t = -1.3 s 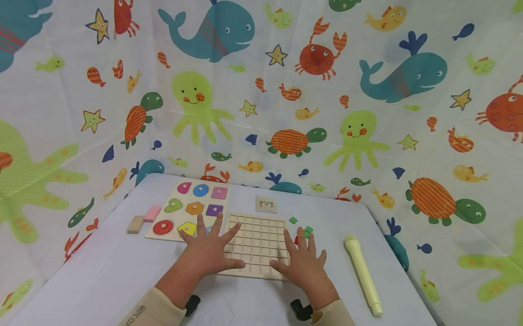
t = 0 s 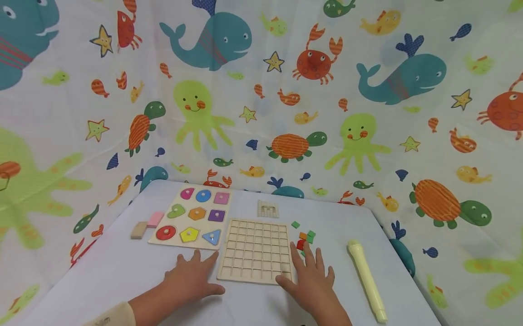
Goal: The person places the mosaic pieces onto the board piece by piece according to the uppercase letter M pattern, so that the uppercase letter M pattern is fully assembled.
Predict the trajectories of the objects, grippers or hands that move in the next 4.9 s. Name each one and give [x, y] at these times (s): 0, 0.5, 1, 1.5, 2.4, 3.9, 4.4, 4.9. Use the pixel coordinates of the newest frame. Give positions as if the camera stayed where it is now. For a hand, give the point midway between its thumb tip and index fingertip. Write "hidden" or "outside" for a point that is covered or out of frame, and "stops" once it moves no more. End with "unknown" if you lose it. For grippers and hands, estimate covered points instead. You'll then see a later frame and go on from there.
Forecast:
red quarter-circle mosaic piece: [300, 246] [300, 246] [300, 246] [300, 246] [300, 246] [292, 242] [281, 239] [261, 238]
left hand: [216, 274] [226, 278] [227, 266] stops
right hand: [280, 262] [291, 267] [296, 266] [298, 265] [300, 249] [285, 248] [275, 244] [256, 243]

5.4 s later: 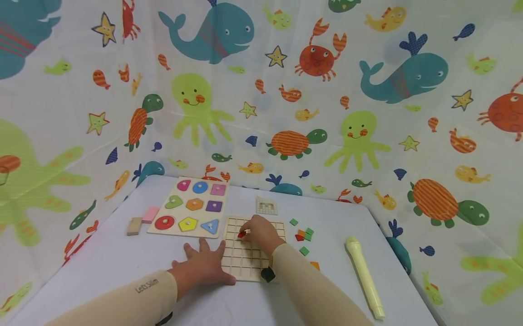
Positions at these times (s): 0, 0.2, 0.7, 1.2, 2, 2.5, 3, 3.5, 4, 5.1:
green square mosaic piece: [293, 222] [293, 222] [293, 222] [293, 222] [293, 222] [293, 222] [293, 222] [293, 222] [294, 225] [277, 225]
right hand: [236, 239] [233, 240] [233, 240] [236, 242] [235, 243] [236, 236] [286, 232] [294, 222] [289, 226] [271, 231]

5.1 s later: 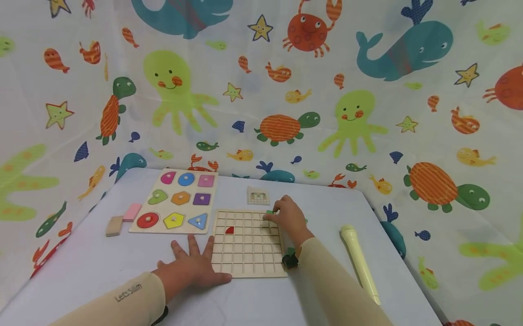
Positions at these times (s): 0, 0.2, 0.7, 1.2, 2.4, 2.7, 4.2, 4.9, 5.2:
green square mosaic piece: [269, 213] [257, 218] [242, 225] hidden [238, 233] stops
orange square mosaic piece: [310, 255] [310, 255] [310, 255] [310, 255] [310, 255] [310, 255] [310, 259] [292, 246] [273, 239]
right hand: [264, 219] [252, 223] [235, 231] [231, 235] [237, 238] [236, 235] [305, 262] [287, 247] [266, 241]

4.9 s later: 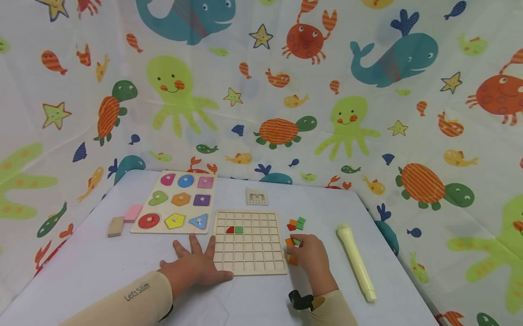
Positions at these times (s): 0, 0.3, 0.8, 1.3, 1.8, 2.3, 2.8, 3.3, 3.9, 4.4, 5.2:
orange square mosaic piece: [289, 243] [271, 236] [252, 228] [246, 230] stops
green square mosaic piece: [297, 242] [297, 242] [297, 242] [297, 242] [297, 242] [297, 242] [297, 242] [297, 242] [296, 241] [296, 240] [272, 235]
right hand: [285, 244] [265, 238] [245, 232] [241, 235] [244, 234] [242, 235] [249, 241] [291, 238] [292, 244] [291, 245] [268, 241]

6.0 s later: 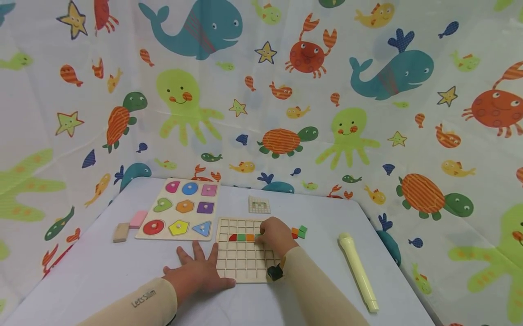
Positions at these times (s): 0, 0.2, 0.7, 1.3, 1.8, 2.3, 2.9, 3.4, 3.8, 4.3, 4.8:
right hand: [253, 242] [252, 242] [253, 243] [252, 243] [253, 244] [256, 239] [285, 236] [286, 239] stops

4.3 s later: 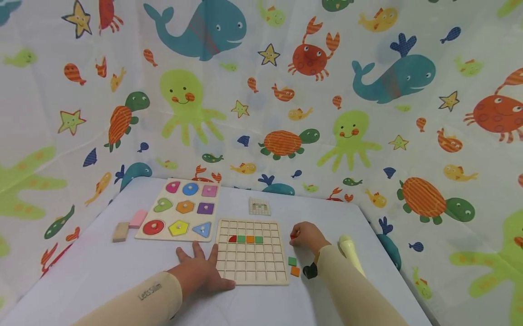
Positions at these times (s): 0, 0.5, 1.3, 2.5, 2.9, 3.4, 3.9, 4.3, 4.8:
red quarter-circle mosaic piece: [293, 235] [291, 236] [292, 236] [266, 236] stops
right hand: [287, 243] [285, 244] [283, 244] [258, 243] [258, 243] [259, 243] [259, 244] [258, 249] [265, 256]

